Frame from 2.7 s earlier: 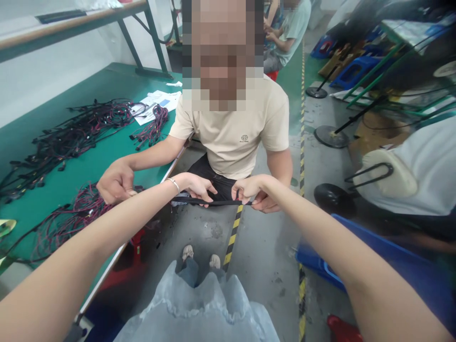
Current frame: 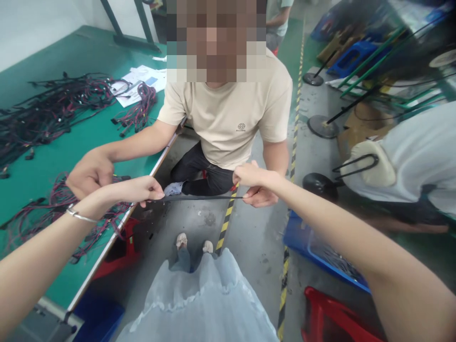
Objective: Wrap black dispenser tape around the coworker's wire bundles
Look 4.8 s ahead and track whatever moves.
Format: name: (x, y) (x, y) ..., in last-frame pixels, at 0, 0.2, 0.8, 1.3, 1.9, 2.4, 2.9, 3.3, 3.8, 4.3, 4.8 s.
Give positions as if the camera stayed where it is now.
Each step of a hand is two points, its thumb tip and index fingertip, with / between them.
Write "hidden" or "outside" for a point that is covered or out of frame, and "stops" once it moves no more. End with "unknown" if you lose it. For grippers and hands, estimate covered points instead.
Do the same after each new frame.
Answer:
black tape strip: (199, 198) (196, 198) (191, 203) (190, 203) (196, 207) (193, 204) (204, 197) (197, 199) (202, 199) stops
left hand: (168, 201)/(156, 202) (166, 201)/(157, 202) (157, 205)/(149, 204) (154, 208)/(160, 211) (150, 213)/(157, 218) (167, 198)/(168, 197) (178, 203)/(182, 184) (172, 193)/(173, 194) (174, 196)/(173, 195) (175, 197)/(170, 195) (175, 196)/(169, 195)

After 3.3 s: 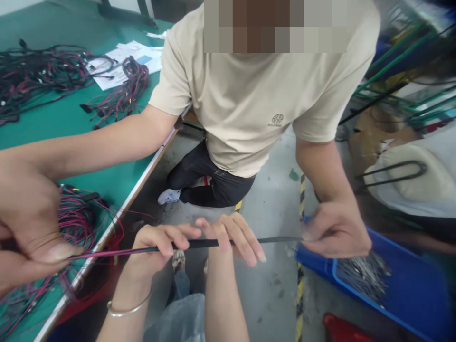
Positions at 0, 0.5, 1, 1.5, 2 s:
black tape strip: (214, 243) (225, 248) (229, 246) (233, 249) (228, 247)
left hand: (166, 254)/(168, 255) (170, 248)/(168, 236) (172, 257)/(163, 240) (173, 253)/(161, 240) (170, 255)/(159, 241)
right hand: (232, 230)/(209, 238) (225, 242)/(225, 236) (252, 221)/(244, 196) (267, 247)/(261, 240) (288, 250)/(268, 239)

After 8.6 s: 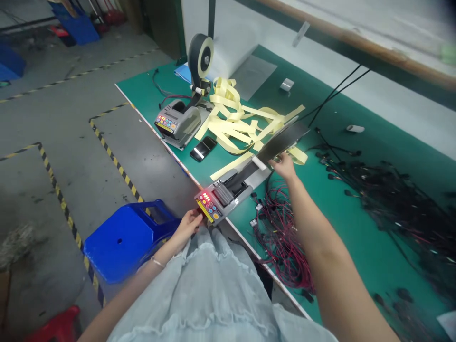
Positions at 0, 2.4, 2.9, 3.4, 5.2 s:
black tape strip: (199, 215) (173, 229) (172, 209) (170, 192) hidden
left hand: (205, 216)/(200, 212) (158, 242)/(153, 248) unknown

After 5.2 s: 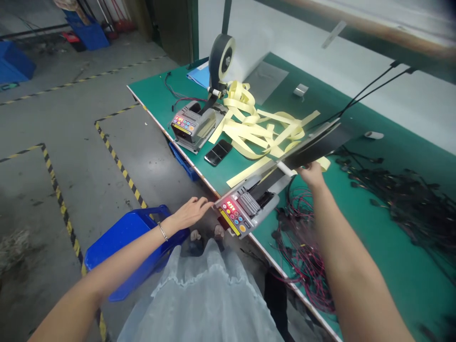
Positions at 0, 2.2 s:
left hand: (200, 208)/(212, 204) (210, 206)/(210, 198)
right hand: (293, 166)/(295, 160) (303, 158)/(301, 150)

